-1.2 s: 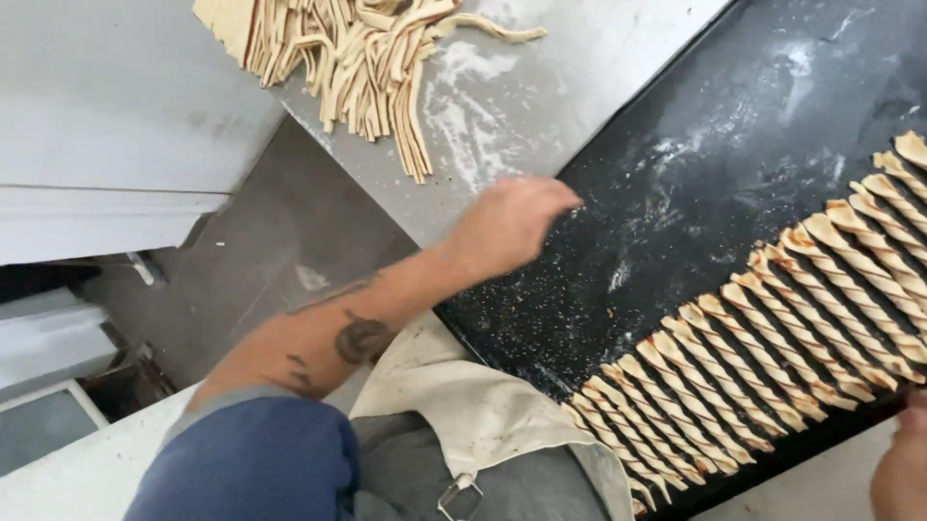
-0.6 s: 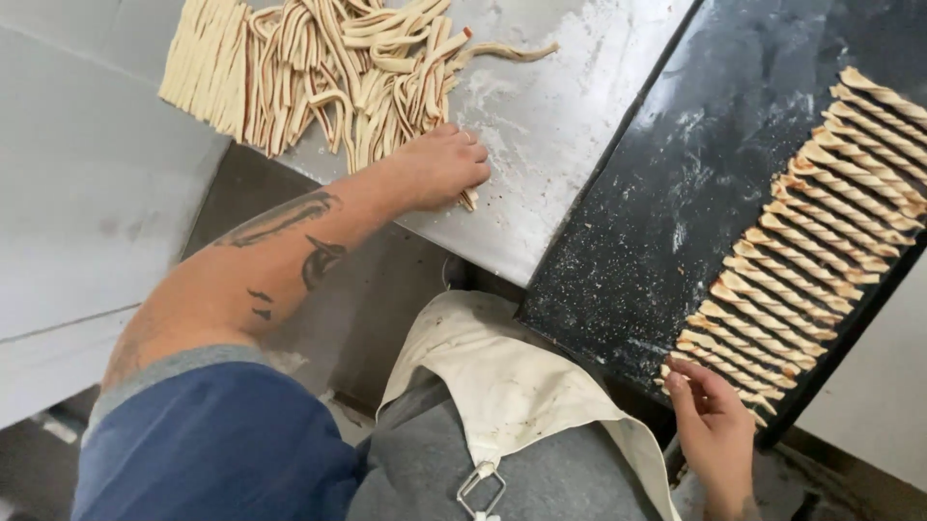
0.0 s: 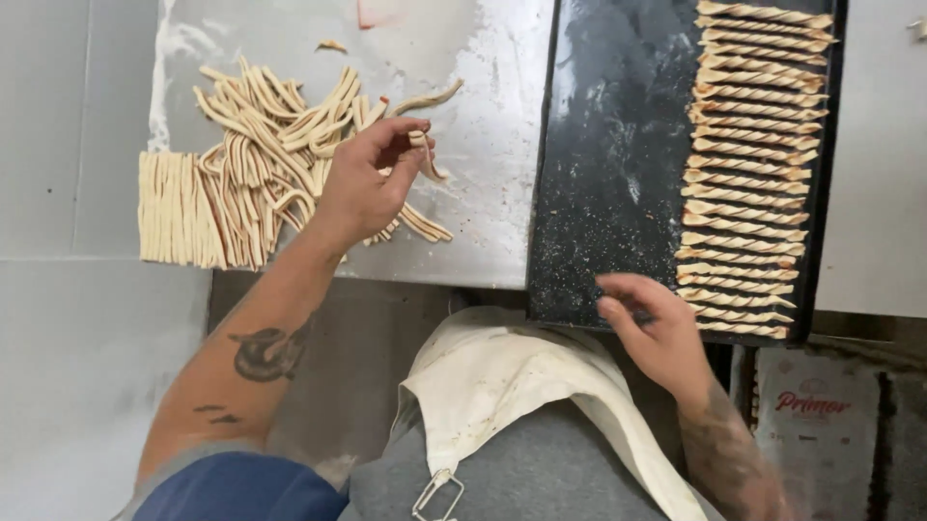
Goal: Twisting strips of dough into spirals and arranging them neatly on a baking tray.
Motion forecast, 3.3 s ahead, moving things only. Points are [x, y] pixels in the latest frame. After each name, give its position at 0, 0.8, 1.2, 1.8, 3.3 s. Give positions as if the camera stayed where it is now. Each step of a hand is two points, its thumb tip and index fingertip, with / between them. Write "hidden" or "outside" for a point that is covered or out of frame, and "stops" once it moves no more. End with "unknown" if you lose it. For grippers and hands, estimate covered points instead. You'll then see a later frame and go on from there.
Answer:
dough strip with red filling: [427, 156] [511, 289] [579, 277] [575, 267] [796, 185]
left hand: [421, 156]/[429, 128] [471, 266]/[509, 284] [516, 270]/[538, 264] [516, 253]/[525, 255] [664, 205]/[667, 205]
right hand: [601, 302]/[599, 279] [557, 274]/[547, 267] [601, 279]/[592, 242] [604, 279]/[609, 299] [831, 231]/[825, 207]

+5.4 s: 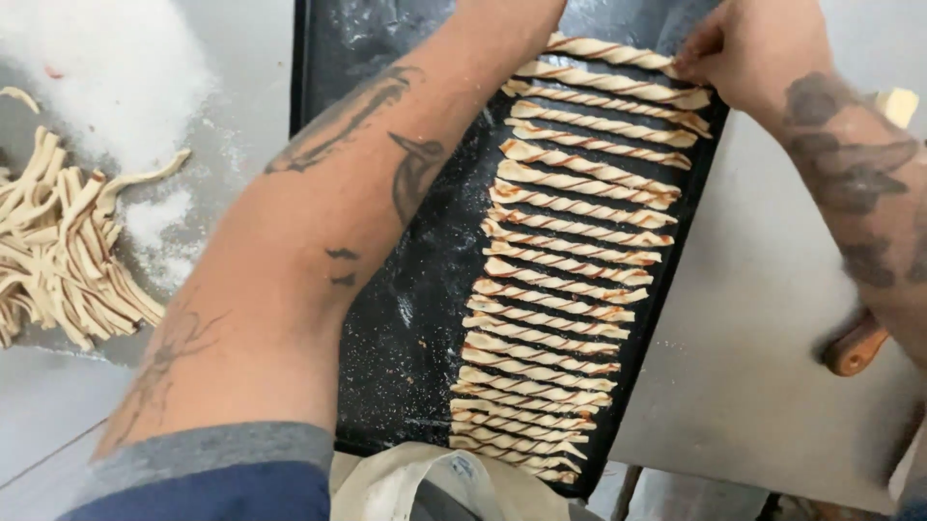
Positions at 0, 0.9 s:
dough strip with red filling: [613, 54] [631, 34]
right hand: [685, 72]/[683, 64] [705, 64]/[696, 47]

